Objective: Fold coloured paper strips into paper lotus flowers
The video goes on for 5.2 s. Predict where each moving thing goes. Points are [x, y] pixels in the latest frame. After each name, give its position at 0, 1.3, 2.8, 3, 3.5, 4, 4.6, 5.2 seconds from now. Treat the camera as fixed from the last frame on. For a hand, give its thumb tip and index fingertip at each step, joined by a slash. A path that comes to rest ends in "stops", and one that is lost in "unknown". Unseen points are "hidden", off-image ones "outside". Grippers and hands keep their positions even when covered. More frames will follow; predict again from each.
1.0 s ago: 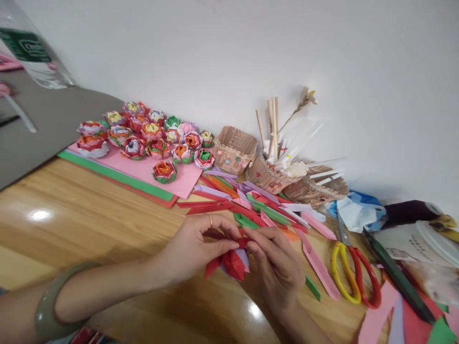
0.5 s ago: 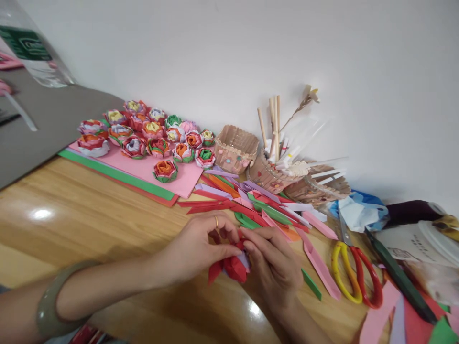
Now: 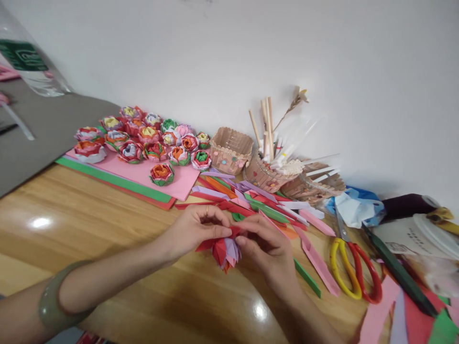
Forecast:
red, purple and orange paper lotus: [225, 248] [223, 257] [224, 230] [224, 231] [225, 222] [240, 240] [232, 245] [227, 253]
left hand: [233, 233]/[227, 232] [227, 235]/[224, 238] [237, 244]/[231, 218] [239, 248]/[233, 219] [238, 244]/[231, 211] [237, 238]/[248, 223] [232, 228]/[235, 227] [235, 229]/[228, 231]
right hand: [237, 236]/[231, 229] [236, 239]/[227, 236] [238, 230]/[241, 246] [237, 227]/[240, 243] [243, 227]/[249, 242] [248, 222]/[243, 219] [239, 229]/[243, 233] [236, 230]/[235, 231]

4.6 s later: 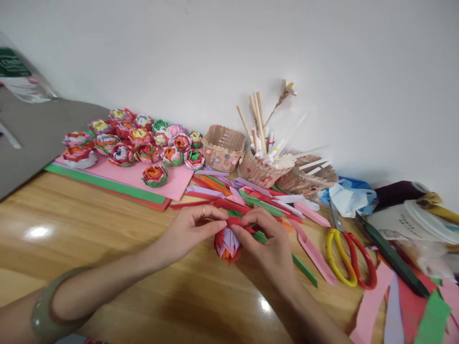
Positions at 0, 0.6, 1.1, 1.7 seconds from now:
red, purple and orange paper lotus: [227, 242] [222, 249] [222, 258] [220, 256]
left hand: [226, 224]/[229, 223] [229, 226]/[222, 227] [231, 234]/[222, 230] [225, 233]/[219, 231]
right hand: [234, 225]/[238, 229] [230, 226]/[230, 228] [226, 230]/[225, 232] [229, 232]/[222, 235]

